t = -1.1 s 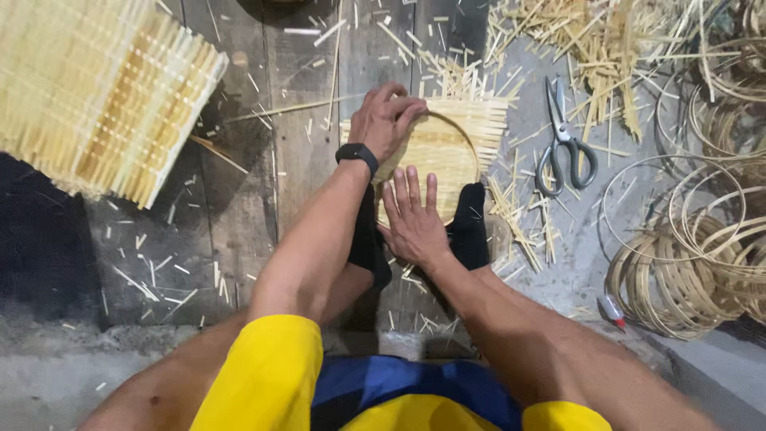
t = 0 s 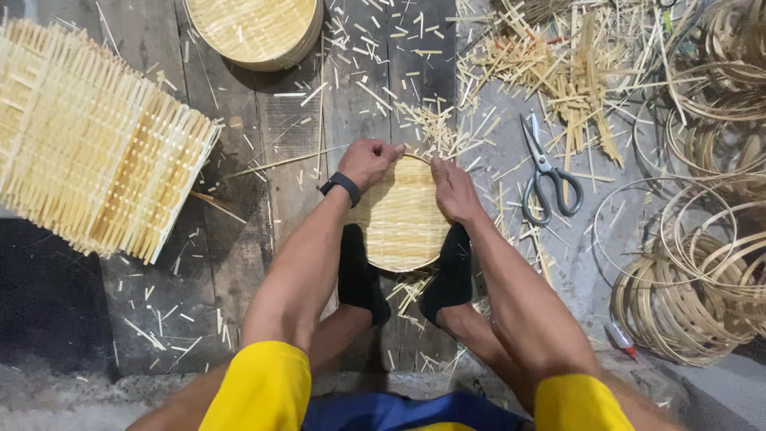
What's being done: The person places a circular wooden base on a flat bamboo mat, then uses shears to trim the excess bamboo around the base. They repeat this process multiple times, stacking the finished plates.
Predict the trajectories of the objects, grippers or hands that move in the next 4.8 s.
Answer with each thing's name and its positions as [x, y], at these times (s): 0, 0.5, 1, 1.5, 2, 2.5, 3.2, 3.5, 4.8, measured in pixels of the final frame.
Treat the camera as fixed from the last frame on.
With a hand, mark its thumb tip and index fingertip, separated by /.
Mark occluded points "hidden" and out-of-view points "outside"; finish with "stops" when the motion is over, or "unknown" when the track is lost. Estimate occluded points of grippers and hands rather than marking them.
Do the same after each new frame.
round woven bamboo mat with hoop rim: [403, 213] [400, 215] [396, 217] [428, 205] [391, 213] [385, 199] [394, 207] [396, 210] [403, 212]
circular wooden base with handle: hidden hidden hidden [411, 234] [385, 214] [383, 198] [393, 204] [395, 209] [405, 214]
large metal shears: [545, 171] [545, 171] [545, 171] [545, 171] [538, 171] [533, 205] [461, 202] [472, 196] [475, 193]
left hand: [404, 146]/[389, 159] [397, 150]/[383, 142] [354, 167]/[353, 182] [428, 184]/[423, 163] [362, 254]/[352, 228] [410, 206]/[351, 165] [424, 220]/[404, 191] [423, 231]/[409, 199] [417, 246]/[405, 180]
right hand: [433, 155]/[434, 174] [418, 134]/[413, 148] [365, 153]/[385, 158] [614, 209]/[629, 220] [525, 207]/[550, 189] [519, 227]/[527, 232] [468, 223]/[490, 204] [478, 211]/[497, 198] [480, 207]/[500, 185]

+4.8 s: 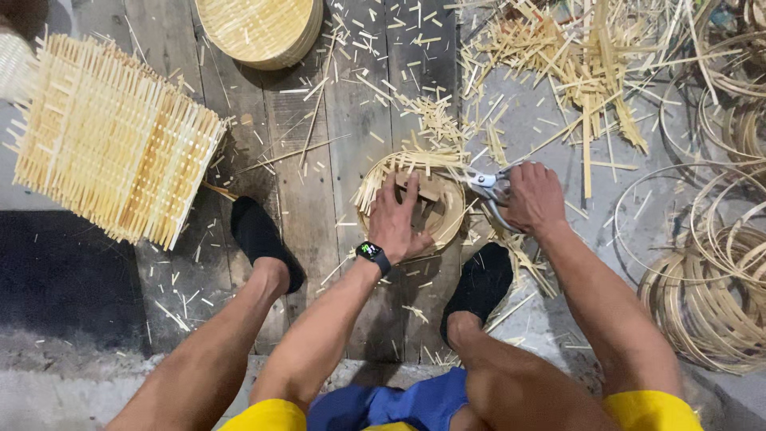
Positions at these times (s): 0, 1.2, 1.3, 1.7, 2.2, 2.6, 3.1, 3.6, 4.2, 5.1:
large metal shears: [488, 184] [478, 183] [481, 182] [480, 180] [489, 185] [478, 186] [483, 185] [481, 182] [468, 175] [564, 154]
left hand: [427, 236]/[412, 172] [417, 243]/[429, 179] [430, 232]/[414, 173] [443, 227]/[422, 183] [435, 234]/[431, 187] [422, 243]/[432, 196] [433, 217]/[391, 173] [430, 235]/[425, 179] [411, 256]/[448, 206] [421, 177]/[411, 149]
right hand: [497, 199]/[517, 177] [490, 194]/[505, 179] [500, 192]/[511, 180] [495, 194]/[510, 177] [497, 211]/[520, 183] [499, 195]/[510, 183] [497, 194]/[511, 184] [495, 197]/[508, 180] [486, 195]/[503, 175] [535, 191]/[578, 171]

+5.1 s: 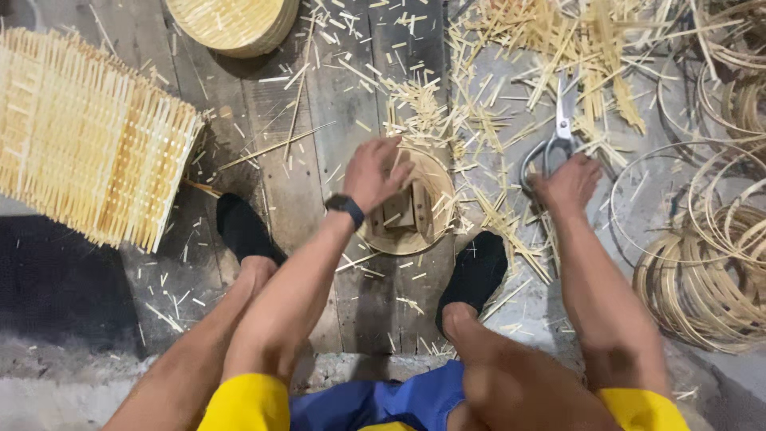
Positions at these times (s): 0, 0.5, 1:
left hand: [412, 165]/[401, 135] [443, 167]/[434, 159] [370, 162]/[366, 164]
right hand: [533, 174]/[577, 151] [450, 203]/[456, 204] [448, 210]/[454, 207]

